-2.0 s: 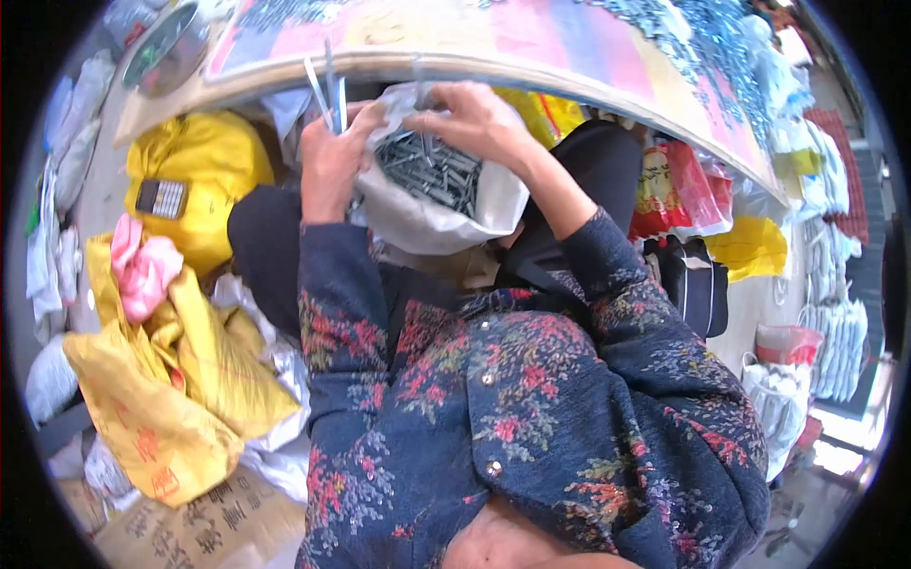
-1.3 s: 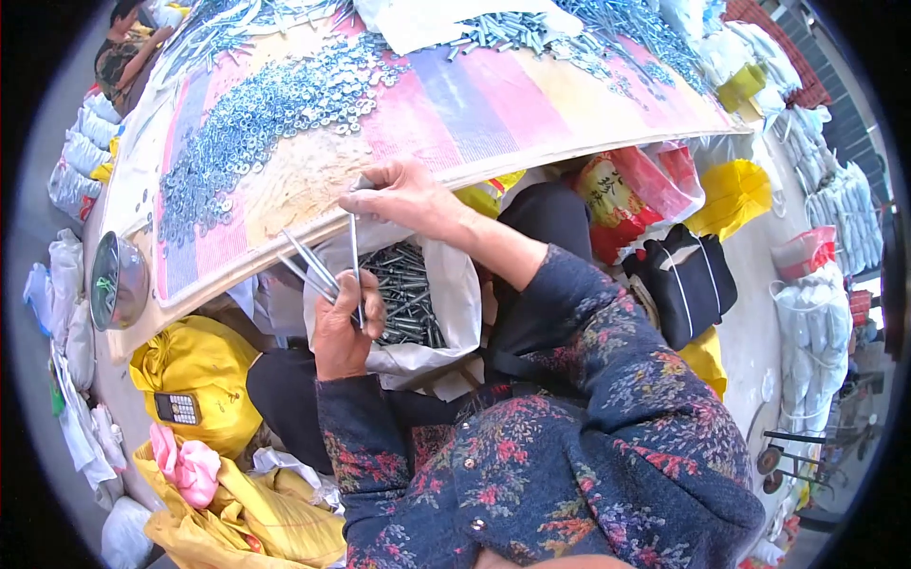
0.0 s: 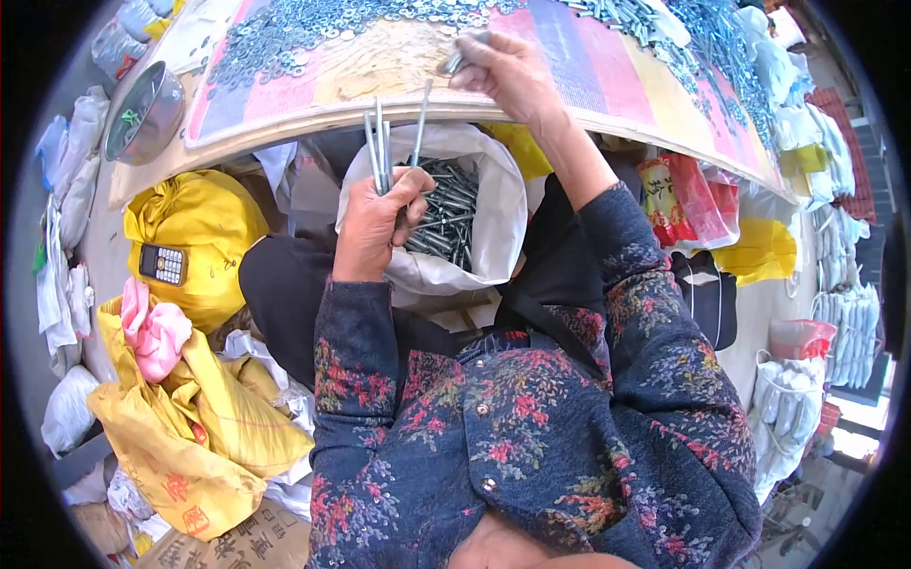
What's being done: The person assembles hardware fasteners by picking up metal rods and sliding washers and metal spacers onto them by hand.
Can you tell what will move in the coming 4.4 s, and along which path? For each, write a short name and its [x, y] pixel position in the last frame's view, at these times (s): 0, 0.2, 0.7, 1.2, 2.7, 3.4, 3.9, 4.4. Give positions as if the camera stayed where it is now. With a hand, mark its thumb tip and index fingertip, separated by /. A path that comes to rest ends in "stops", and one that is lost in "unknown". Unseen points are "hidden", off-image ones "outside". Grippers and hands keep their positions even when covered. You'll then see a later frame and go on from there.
bunch of metal rods: [379, 151] [360, 147] [327, 157] [309, 163] [328, 131] [381, 124] [355, 103] [362, 133]
threaded metal rod: [419, 139] [397, 139] [362, 136] [336, 128] [360, 111] [422, 117] [391, 72] [411, 110]
metal spacer sleeve: [454, 61] [412, 92] [362, 126] [342, 166] hidden hidden hidden hidden
left hand: [420, 171]/[428, 186] [402, 169]/[411, 181] [369, 167]/[383, 178] [323, 155]/[354, 150] [372, 132]/[384, 137] [425, 134]/[434, 139] [399, 102]/[404, 114] [417, 141]/[414, 141]
right hand: [462, 44]/[454, 52] [413, 69]/[413, 78] [366, 88]/[358, 92] [334, 113]/[337, 111] [379, 20]/[388, 14] [410, 55]/[408, 57] [392, 89]/[386, 84] [476, 13]/[488, 14]

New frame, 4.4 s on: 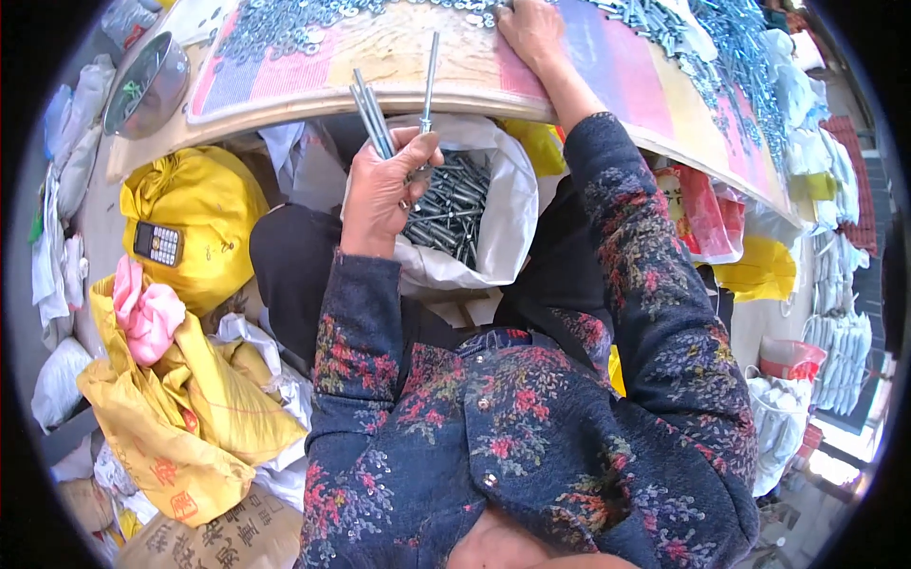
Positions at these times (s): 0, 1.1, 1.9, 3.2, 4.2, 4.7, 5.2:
bunch of metal rods: [374, 122] [336, 131] [333, 142] [418, 151] [413, 141] [365, 144] [301, 136]
threaded metal rod: [427, 102] [391, 102] [385, 98] hidden hidden hidden hidden
threaded metal rod: hidden hidden hidden [457, 135] [458, 122] [401, 123] [326, 109]
metal spacer sleeve: hidden hidden hidden hidden [496, 64] [407, 88] hidden
left hand: [432, 136]/[428, 135] [399, 143]/[394, 143] [391, 139]/[390, 136] [434, 164]/[449, 182] [445, 160]/[451, 178] [406, 158]/[410, 164] [326, 137]/[350, 129]
right hand: [501, 7]/[512, 8] [400, 64]/[366, 86] [410, 78]/[381, 73] [485, 69]/[478, 86] [509, 40]/[503, 51] [398, 74]/[396, 76] [318, 37]/[329, 26]

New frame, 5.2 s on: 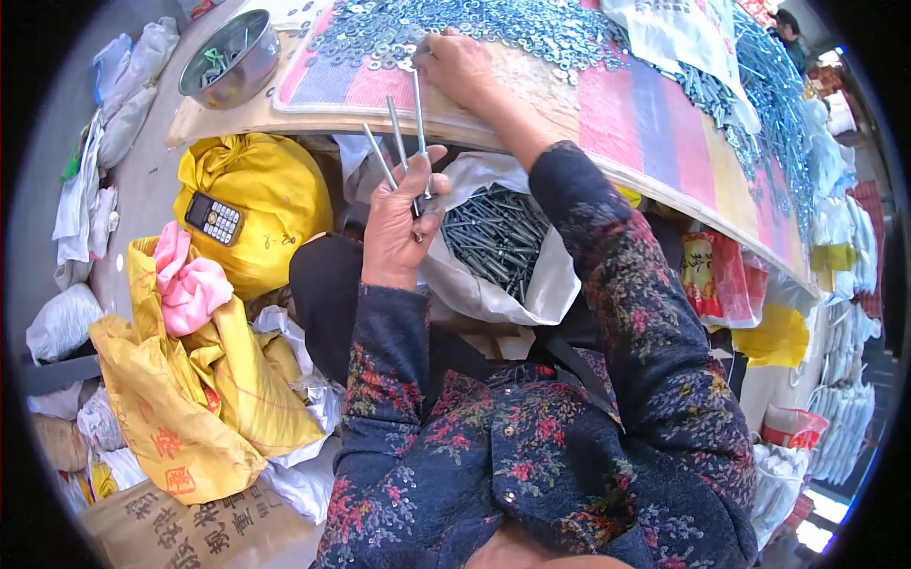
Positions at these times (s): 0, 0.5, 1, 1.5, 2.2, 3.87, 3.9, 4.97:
bunch of metal rods: [393, 151] [437, 147] [415, 136] [425, 145] [417, 144] [431, 153] [420, 154] [400, 163]
threaded metal rod: [421, 131] [466, 136] [443, 117] [453, 128] [451, 130] [481, 135] [470, 128] [455, 133]
left hand: [418, 158]/[438, 155] [470, 164]/[477, 169] [447, 145]/[455, 152] [461, 152]/[467, 162] [457, 157]/[459, 164] [470, 168]/[465, 166] [466, 167]/[461, 165] [451, 177]/[454, 179]
right hand: [410, 57]/[419, 49] [480, 69]/[475, 81] [472, 47]/[483, 45] [484, 53]/[484, 52] [466, 66]/[474, 63] [513, 95]/[458, 113] [514, 98]/[456, 114] [450, 160]/[441, 158]

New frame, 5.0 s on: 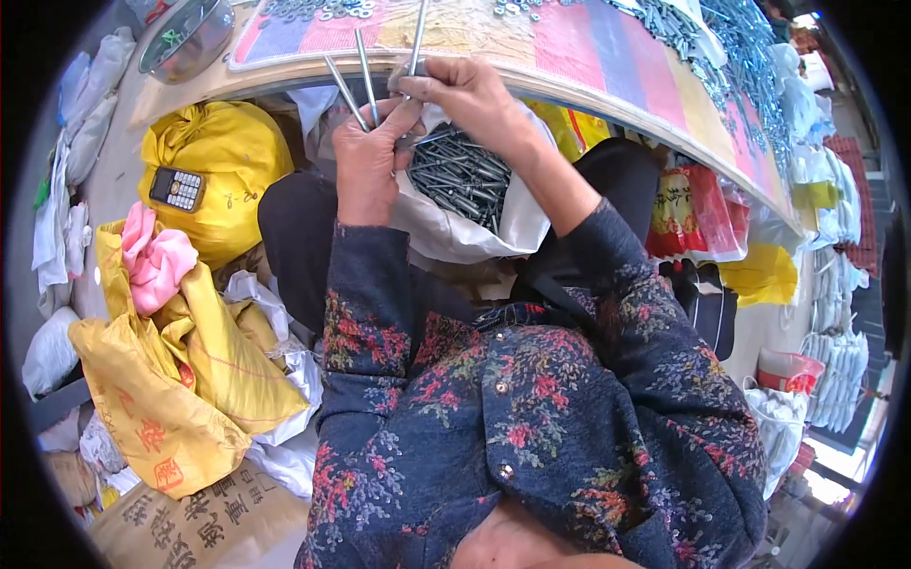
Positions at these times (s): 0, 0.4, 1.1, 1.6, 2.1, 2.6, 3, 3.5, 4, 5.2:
bunch of metal rods: [360, 94] [370, 114] [460, 111] [452, 110] [449, 98] [395, 91] [329, 105] [367, 91] [345, 86] [427, 89]
threaded metal rod: hidden [400, 103] [501, 101] [487, 91] [486, 84] [451, 67] [362, 76] [402, 69] [379, 72] [479, 76]
metal spacer sleeve: hidden hidden hidden [604, 2] [538, 32] [447, 76] [367, 111] hidden hidden hidden
metal washer: hidden hidden hidden hidden hidden hidden hidden [400, 21] [382, 71] [483, 58]
left hand: [413, 101]/[416, 105] [399, 124]/[403, 131] [484, 124]/[492, 146] [483, 120]/[490, 138] [484, 112]/[493, 127] [438, 95]/[450, 108] [352, 96]/[378, 88] [414, 94]/[422, 93] [382, 80]/[396, 81] [481, 109]/[475, 111]
right hand: [411, 84]/[402, 87] [457, 126]/[472, 119] outside [609, 16]/[610, 15] [547, 32]/[536, 25] [452, 68]/[439, 62] [371, 21]/[372, 27] [402, 14]/[400, 30] [414, 83]/[402, 76] [541, 14]/[552, 12]

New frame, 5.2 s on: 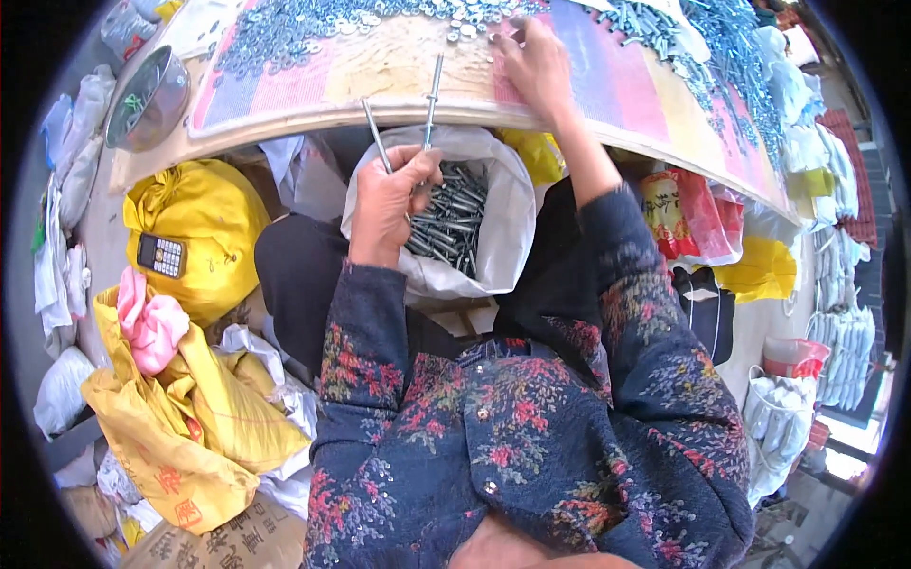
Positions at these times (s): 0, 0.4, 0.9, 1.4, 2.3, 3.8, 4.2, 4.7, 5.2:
bunch of metal rods: [377, 139] [380, 141] [359, 143] [294, 156] [321, 149] [308, 181] [437, 159] [424, 142] [439, 136]
threaded metal rod: [430, 117] [435, 120] [410, 127] [332, 121] [364, 115] hidden hidden hidden hidden
metal washer: [431, 97] [431, 131] [409, 132] [337, 131] [365, 137] hidden hidden hidden hidden
left hand: [434, 153]/[431, 155] [435, 156]/[433, 155] [410, 153]/[412, 159] [352, 142]/[351, 140] [382, 150]/[378, 150] [357, 203]/[337, 179] [429, 190]/[439, 205] [421, 166]/[443, 173] [438, 164]/[448, 175]
right hand: [493, 34]/[506, 29] [471, 47]/[484, 60] [421, 68]/[427, 73] [384, 102]/[352, 122] [394, 91]/[377, 97] [401, 198]/[419, 167] [471, 94]/[462, 102] [594, 25]/[597, 37] [528, 18]/[536, 14]

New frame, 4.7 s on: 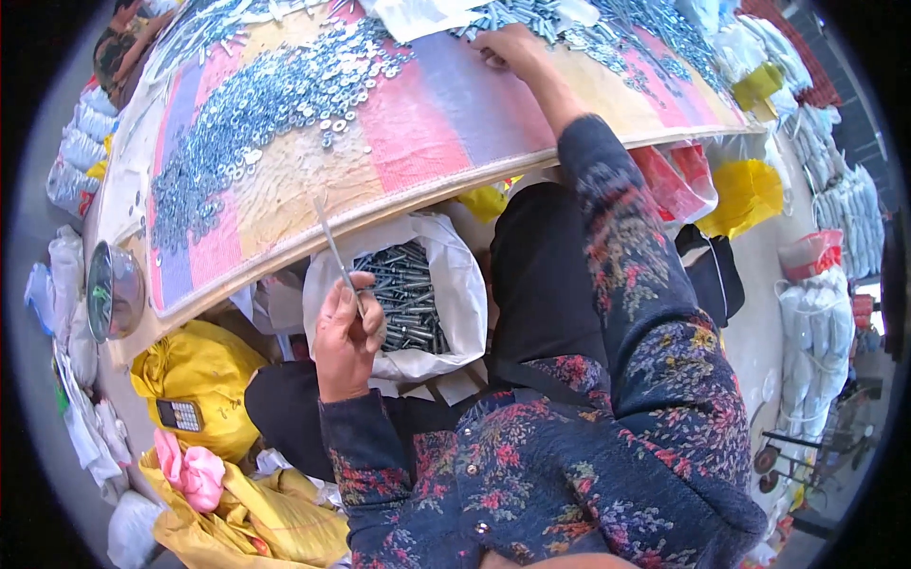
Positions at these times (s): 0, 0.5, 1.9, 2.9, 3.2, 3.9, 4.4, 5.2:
bunch of metal rods: [340, 262] [351, 249] [262, 290] [262, 278] [279, 264] [301, 248] [331, 236] [296, 259]
metal washer: hidden hidden hidden [269, 287] [287, 275] [316, 265] [338, 258] [306, 277]
left hand: [346, 286]/[370, 282] [360, 277]/[377, 279] [277, 317]/[287, 293] [276, 292]/[283, 280] [293, 284]/[302, 273] [314, 277]/[321, 276] [346, 266]/[348, 263] [319, 283]/[319, 280]
right hand: [471, 41]/[480, 52] [401, 69]/[410, 59] [210, 202]/[219, 191] [241, 178]/[232, 161] [257, 159]/[270, 155] [308, 286]/[298, 278] [362, 92]/[381, 80] [280, 251]/[293, 246]

